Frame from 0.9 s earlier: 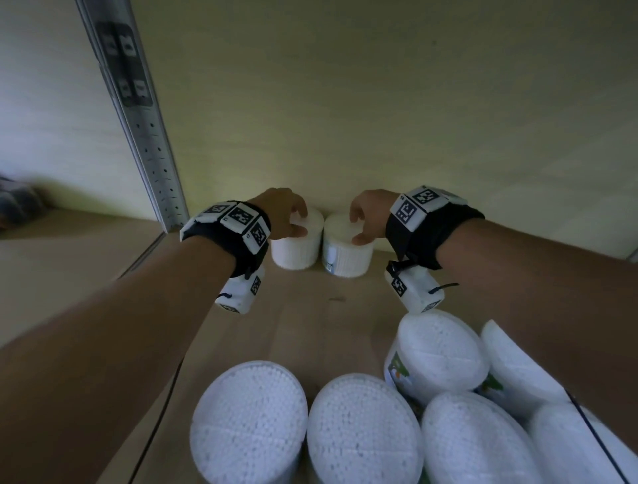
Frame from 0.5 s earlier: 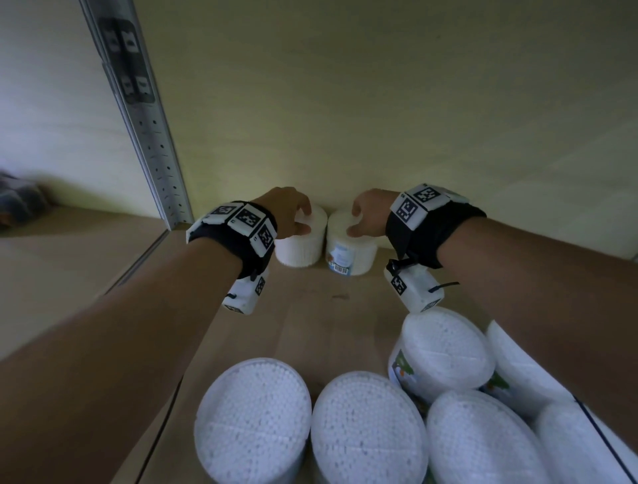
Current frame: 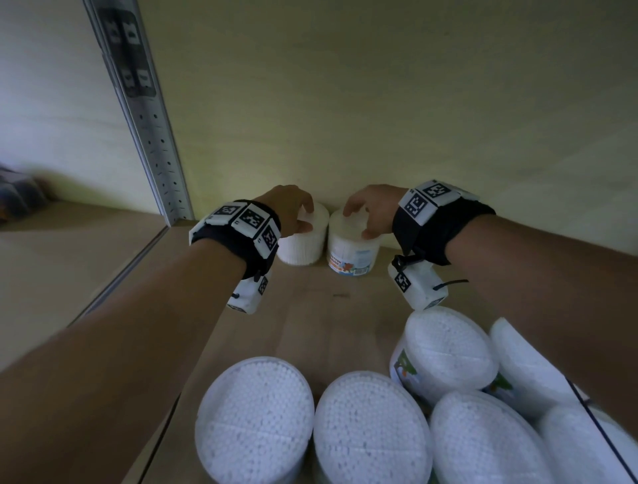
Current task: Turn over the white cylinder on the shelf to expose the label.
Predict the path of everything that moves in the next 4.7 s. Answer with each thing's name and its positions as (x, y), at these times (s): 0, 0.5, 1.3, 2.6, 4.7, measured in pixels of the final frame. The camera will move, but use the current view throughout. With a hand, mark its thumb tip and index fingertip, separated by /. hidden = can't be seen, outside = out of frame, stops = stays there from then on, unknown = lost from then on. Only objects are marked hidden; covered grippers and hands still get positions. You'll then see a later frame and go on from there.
left hand: (311, 224)/(310, 207) (310, 224)/(309, 208) (311, 224)/(310, 209) (296, 215)/(319, 207) (300, 222)/(317, 205)
right hand: (364, 232)/(347, 210) (347, 234)/(357, 214) (364, 228)/(348, 203) (365, 229)/(353, 208) (359, 230)/(350, 208)

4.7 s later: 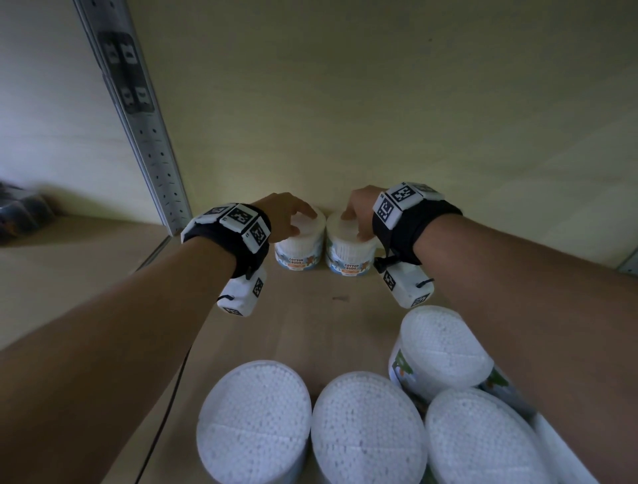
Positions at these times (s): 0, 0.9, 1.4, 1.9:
white cotton swab tub: (300, 242) (288, 306) (280, 338) (282, 345)
white cotton swab tub: (351, 245) (354, 311) (352, 329) (350, 329)
left hand: (298, 228)/(313, 210) (287, 299)/(305, 273) (277, 342)/(303, 310) (275, 351)/(299, 317)
right hand: (355, 233)/(346, 212) (363, 288)/(354, 261) (355, 335)/(361, 299) (350, 342)/(351, 297)

